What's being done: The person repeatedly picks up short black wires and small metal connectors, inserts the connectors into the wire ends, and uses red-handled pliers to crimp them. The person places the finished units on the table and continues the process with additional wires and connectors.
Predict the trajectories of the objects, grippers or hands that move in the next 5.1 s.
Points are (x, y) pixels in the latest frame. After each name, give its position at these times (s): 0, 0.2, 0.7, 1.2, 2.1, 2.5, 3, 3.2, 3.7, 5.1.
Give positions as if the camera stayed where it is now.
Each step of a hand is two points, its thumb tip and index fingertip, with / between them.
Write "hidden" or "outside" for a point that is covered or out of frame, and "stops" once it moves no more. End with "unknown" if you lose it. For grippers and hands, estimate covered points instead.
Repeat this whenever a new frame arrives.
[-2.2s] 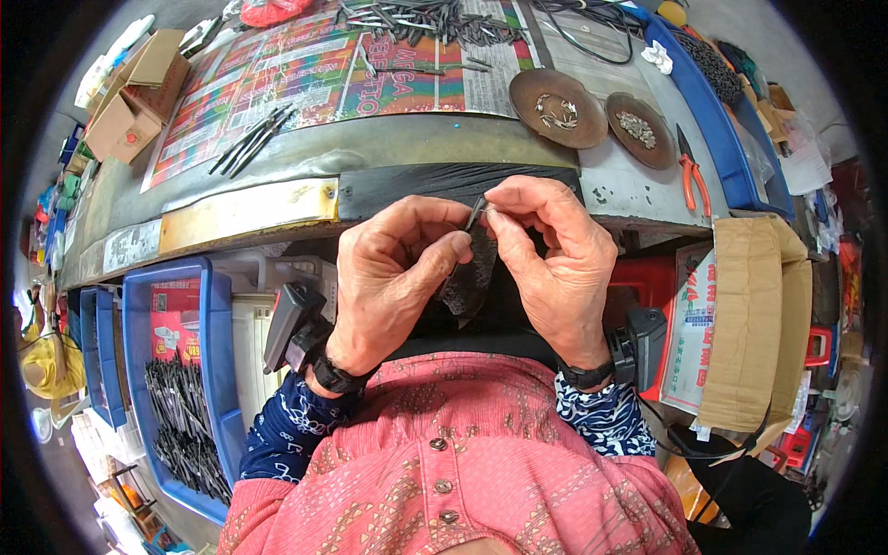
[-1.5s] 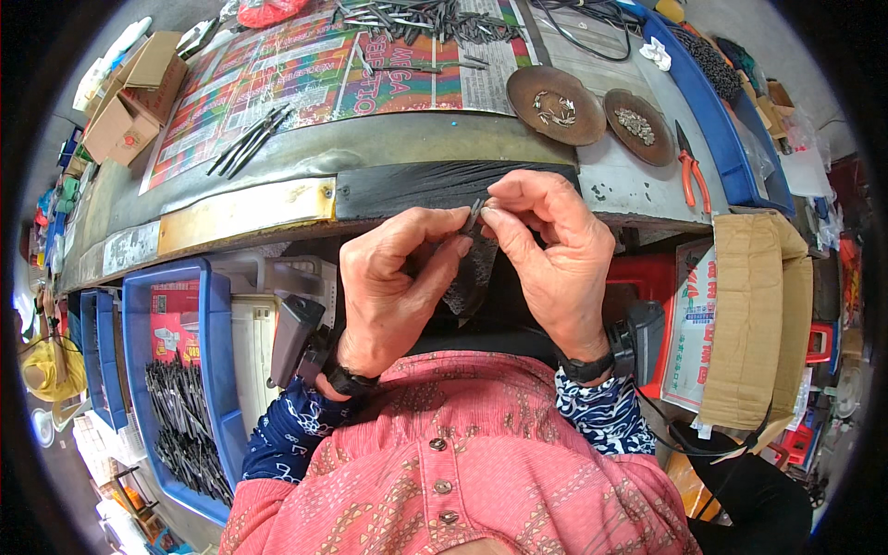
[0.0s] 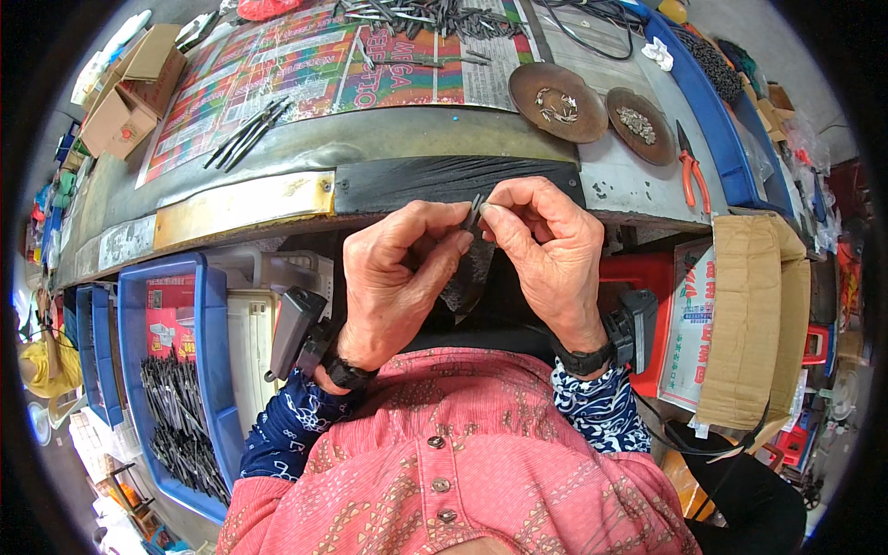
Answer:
long black rod: (472, 215) (473, 216) (481, 213) (464, 166) (449, 166) (440, 174) (464, 195) (472, 201) (470, 211) (466, 223)
short black metal piece: (479, 54) (479, 54) (479, 54) (479, 54) hidden hidden (475, 210) (490, 216) (488, 214) (471, 208)
left hand: (461, 242)/(461, 219) (462, 241)/(465, 223) (484, 229)/(479, 200) (448, 188)/(462, 163) (440, 185)/(439, 165) (442, 187)/(439, 168) (460, 206)/(460, 194) (467, 212)/(464, 202) (460, 213)/(455, 225) (463, 234)/(453, 235)
right hand: (489, 210)/(487, 202) (489, 208)/(489, 202) (497, 204)/(494, 192) (528, 147)/(530, 144) (487, 67)/(493, 66) (498, 136)/(493, 126) (480, 220)/(483, 198) (487, 225)/(491, 198) (496, 203)/(503, 185) (477, 191)/(489, 186)

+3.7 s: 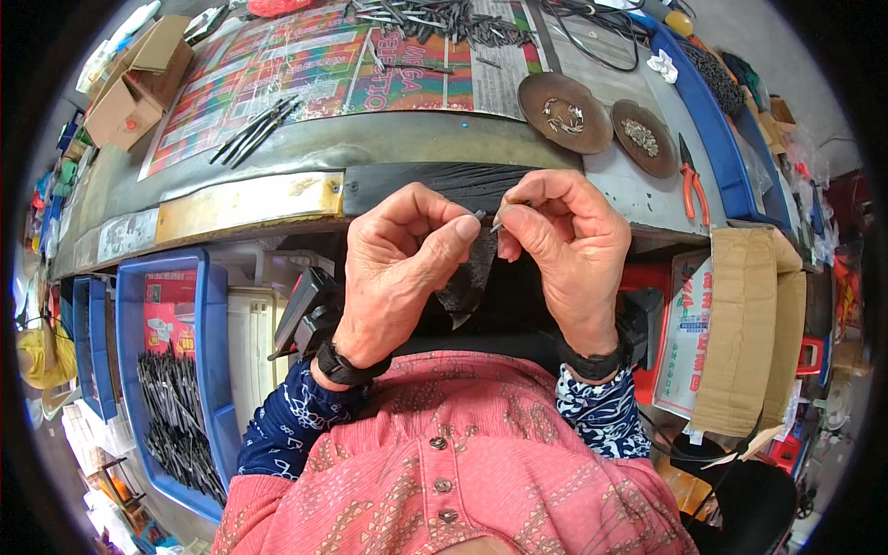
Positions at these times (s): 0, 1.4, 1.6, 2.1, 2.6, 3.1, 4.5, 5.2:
long black rod: (479, 218) (474, 229) (475, 225) (469, 194) (494, 158) (497, 162) (494, 172) (494, 184)
red-handled pliers: (692, 179) (692, 179) (692, 179) (692, 179) (691, 177) (649, 144) (702, 170) (690, 172)
short black metal piece: (498, 222) (482, 216) (483, 213) (490, 178) (510, 143) (516, 150) (512, 158) (515, 166)
left hand: (469, 220)/(463, 231) (471, 241)/(461, 241) (472, 234)/(464, 237) (460, 205)/(458, 197) (484, 166)/(483, 157) (490, 172)/(486, 163) (482, 183)/(485, 178) (475, 203)/(485, 185)
right hand: (505, 211)/(512, 194) (488, 199)/(499, 194) (486, 196)/(492, 190) (670, 170)/(675, 167) (686, 188)/(704, 177) (620, 187)/(643, 162) (692, 179)/(699, 191) (637, 165)/(658, 149)

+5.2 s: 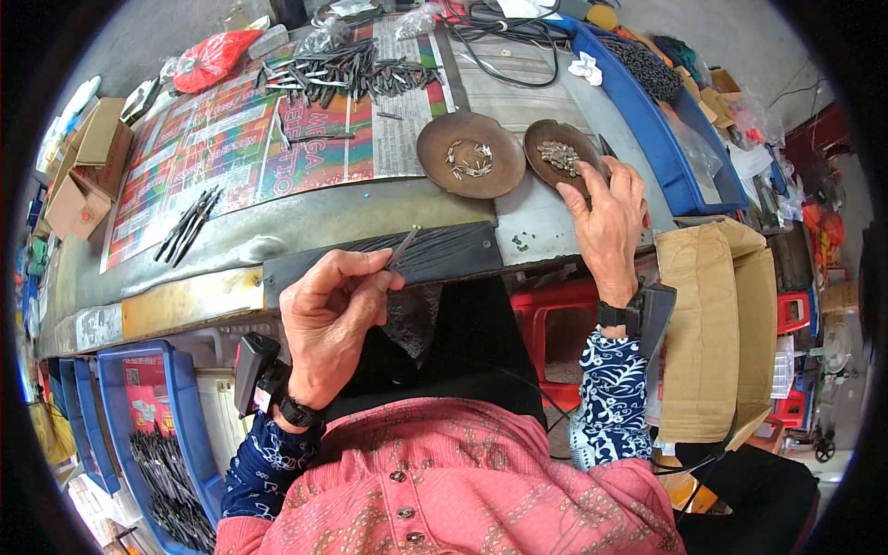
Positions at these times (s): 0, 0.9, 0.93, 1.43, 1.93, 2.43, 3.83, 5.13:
long black rod: (397, 255) (394, 262) (394, 263) (394, 277) (395, 284) (393, 293) (381, 288) (382, 282)
short black metal piece: (412, 234) (405, 239) (405, 238) (407, 251) (408, 257) (413, 271) (393, 262) (392, 264)
left hand: (381, 278)/(388, 258) (380, 285)/(385, 269) (381, 286)/(385, 270) (380, 298)/(385, 282) (381, 304)/(387, 289) (372, 304)/(381, 294) (368, 310)/(372, 294) (369, 310)/(373, 298)
right hand: (562, 187)/(583, 164) (487, 236)/(489, 230) (476, 245)/(477, 238) (402, 294)/(403, 282) (396, 296)/(407, 279) (405, 291)/(434, 270) (382, 276)/(413, 209) (367, 289)/(393, 293)

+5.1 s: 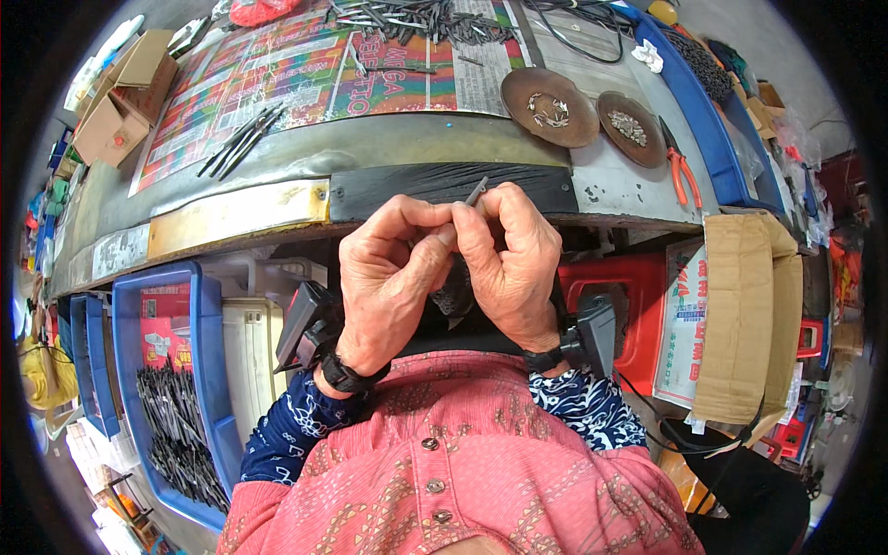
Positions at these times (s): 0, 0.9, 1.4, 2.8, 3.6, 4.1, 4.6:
long black rod: (468, 204) (417, 194) hidden (254, 124) hidden hidden hidden
long black rod: (400, 69) (400, 69) (400, 69) (400, 69) (400, 69) (406, 73) (418, 82)
short black metal piece: (480, 186) (430, 187) hidden hidden hidden hidden hidden
left hand: (449, 231)/(455, 218) (388, 221)/(406, 199) (439, 192)/(452, 182) (282, 142)/(280, 134) (371, 92)/(364, 87) (388, 69)/(393, 65) (398, 80)/(399, 76)
right hand: (451, 208)/(476, 218) (512, 168)/(530, 183) (519, 175)/(533, 186) (533, 143)/(550, 116) (549, 146)/(553, 140) (556, 149)/(560, 144) (557, 149)/(565, 143)

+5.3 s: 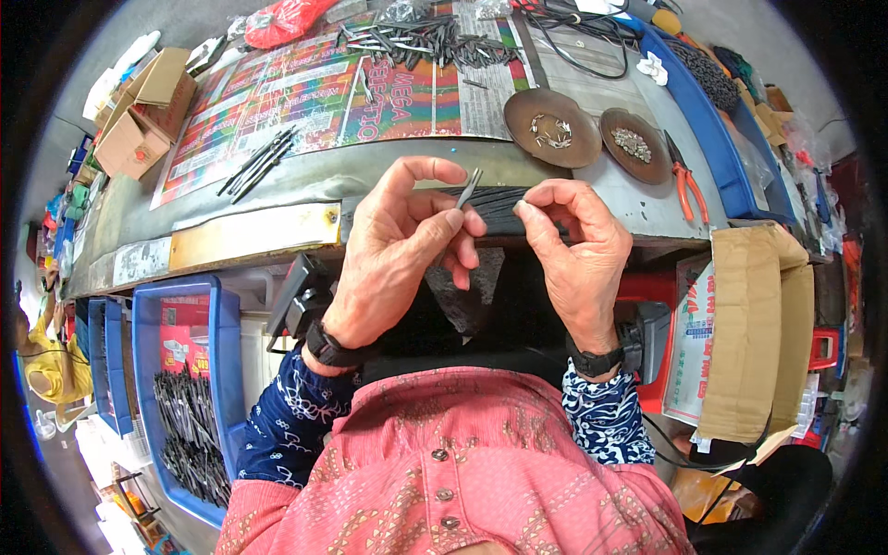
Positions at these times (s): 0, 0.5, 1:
long black rod: (466, 194) (479, 233) (475, 235)
left hand: (459, 208)/(463, 175) (464, 250)/(480, 222) (463, 253)/(476, 224)
right hand: (522, 209)/(530, 195) (500, 223)/(504, 213) (499, 226)/(503, 216)

